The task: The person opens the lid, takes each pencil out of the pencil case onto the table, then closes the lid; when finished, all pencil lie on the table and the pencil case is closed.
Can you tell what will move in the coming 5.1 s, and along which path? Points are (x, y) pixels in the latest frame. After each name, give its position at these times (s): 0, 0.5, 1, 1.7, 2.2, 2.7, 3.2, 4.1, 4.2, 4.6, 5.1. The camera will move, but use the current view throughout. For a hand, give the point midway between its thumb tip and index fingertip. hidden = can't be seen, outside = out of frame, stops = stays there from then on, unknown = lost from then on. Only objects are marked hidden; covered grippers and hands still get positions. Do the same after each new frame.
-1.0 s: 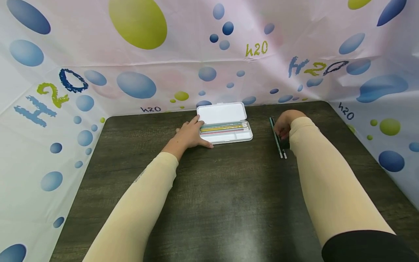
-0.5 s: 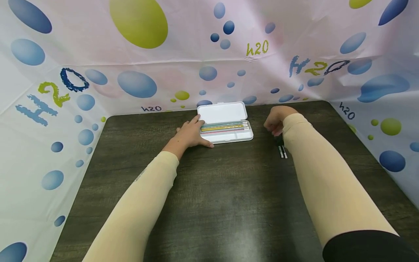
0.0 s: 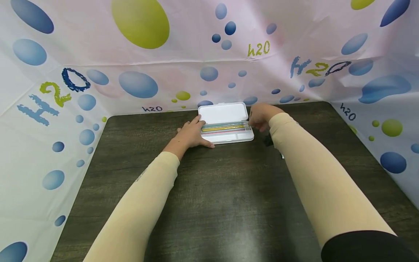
teal pencil: hidden hidden hidden hidden (225, 130) (226, 129) (229, 130) (231, 134) (232, 135) (235, 136) (243, 135)
right hand: (251, 125) (230, 129) (226, 132) (225, 132) (225, 132) (227, 131) (228, 131) (230, 134) (231, 134) (233, 135) (241, 134)

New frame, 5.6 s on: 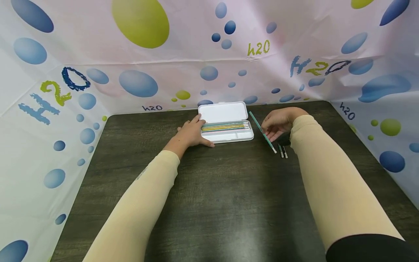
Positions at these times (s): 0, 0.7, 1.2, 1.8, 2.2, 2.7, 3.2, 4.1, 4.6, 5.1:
teal pencil: (263, 132) (286, 135) (286, 137) (285, 137) (284, 137) (283, 137) (282, 137) hidden hidden hidden
right hand: (263, 133) (285, 136) (286, 138) (285, 138) (284, 137) (284, 137) (280, 129) (240, 121) (233, 124) (226, 127)

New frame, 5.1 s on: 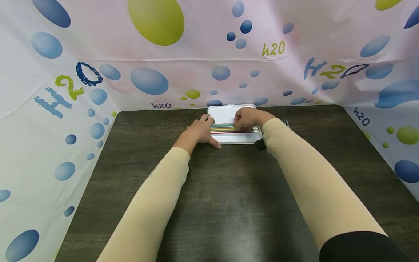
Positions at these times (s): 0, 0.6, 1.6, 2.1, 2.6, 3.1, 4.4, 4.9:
red pencil: (234, 132) (234, 132) (234, 132) (234, 132) (236, 131) (241, 130) (278, 126) (292, 132)
right hand: (236, 128) (233, 132) (234, 132) (234, 132) (236, 132) (240, 130) (275, 125) (291, 129)

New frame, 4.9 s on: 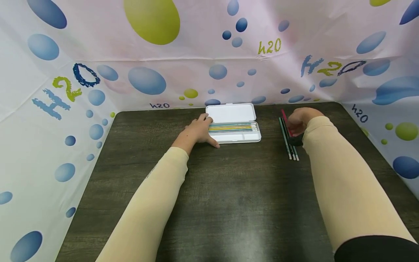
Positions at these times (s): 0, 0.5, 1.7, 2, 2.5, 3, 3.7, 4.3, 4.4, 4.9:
red pencil: (289, 130) (294, 137) (298, 141) (294, 129) stops
right hand: (289, 127) (294, 138) (297, 137) (295, 135) (283, 129) (267, 123) (241, 128) (235, 132) stops

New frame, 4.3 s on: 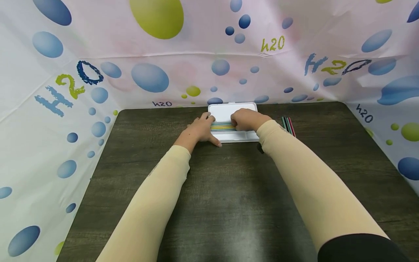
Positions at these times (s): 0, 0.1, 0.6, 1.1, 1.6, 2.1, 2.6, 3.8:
teal pencil: hidden hidden hidden hidden (235, 128) (237, 128) (242, 128) (271, 131)
right hand: (236, 128) (236, 128) (234, 129) (234, 130) (233, 130) (236, 129) (241, 129) (271, 132)

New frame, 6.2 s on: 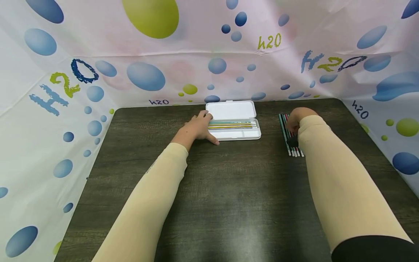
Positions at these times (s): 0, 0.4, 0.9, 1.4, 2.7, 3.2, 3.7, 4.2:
right hand: (292, 130) (282, 127) (270, 124) (253, 121) (239, 129) (236, 128) stops

